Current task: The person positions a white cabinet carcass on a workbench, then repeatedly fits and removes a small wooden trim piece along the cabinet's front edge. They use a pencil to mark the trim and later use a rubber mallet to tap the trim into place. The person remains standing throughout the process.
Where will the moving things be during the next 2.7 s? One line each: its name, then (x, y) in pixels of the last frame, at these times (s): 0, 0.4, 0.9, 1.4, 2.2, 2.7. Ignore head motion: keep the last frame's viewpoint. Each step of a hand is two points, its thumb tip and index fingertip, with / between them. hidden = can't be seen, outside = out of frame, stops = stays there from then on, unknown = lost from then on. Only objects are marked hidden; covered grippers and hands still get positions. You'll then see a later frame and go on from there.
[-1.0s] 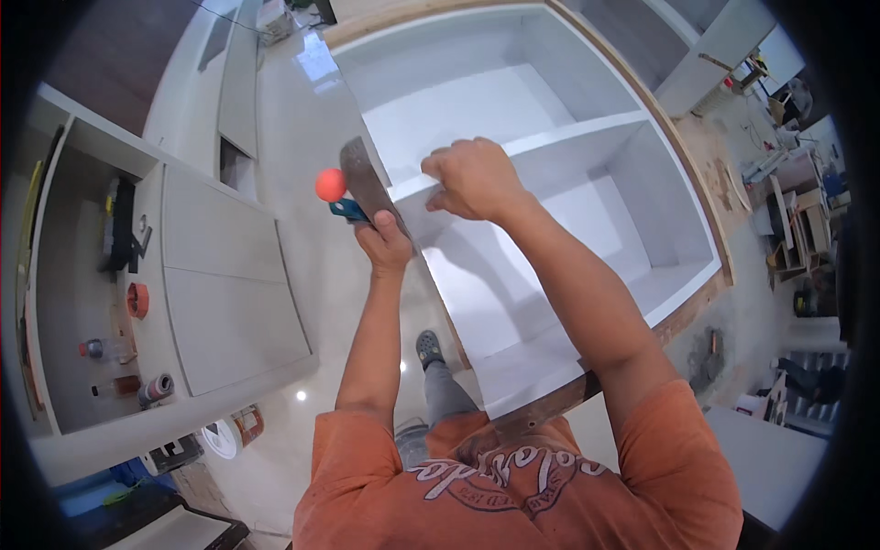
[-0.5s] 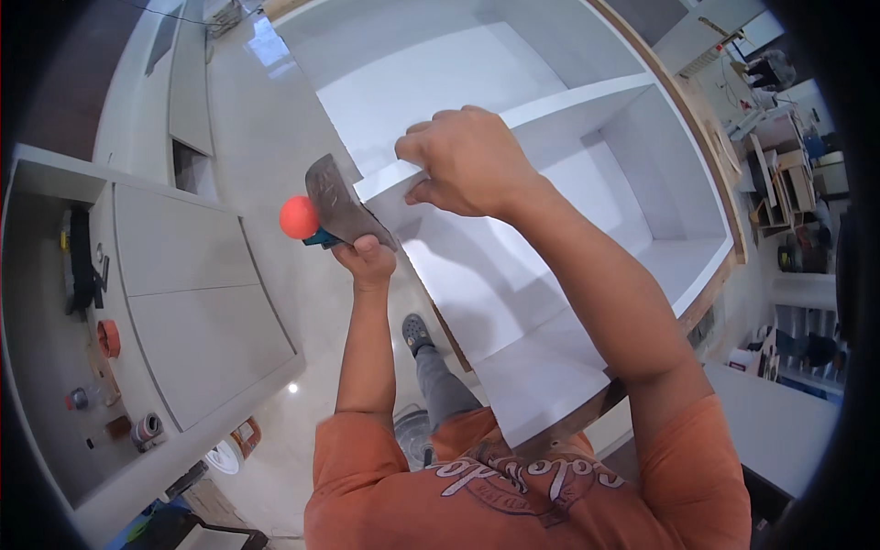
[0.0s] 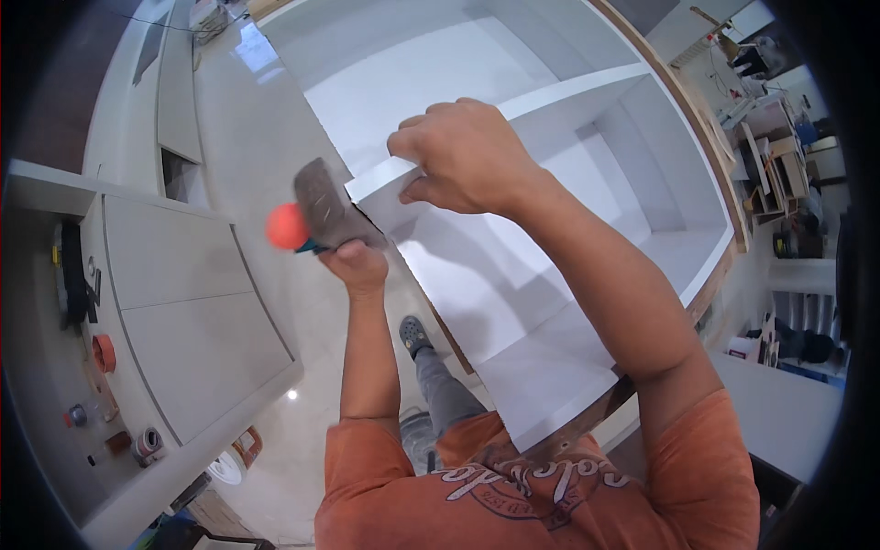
wooden hand plane with orange knob and teal handle: (325, 212) (334, 218) (352, 219) (356, 200) (343, 210) (325, 265)
left hand: (349, 246)/(339, 198) (358, 244)/(340, 201) (365, 243)/(353, 202) (372, 235)/(358, 193) (361, 235)/(346, 198) (322, 265)/(325, 257)

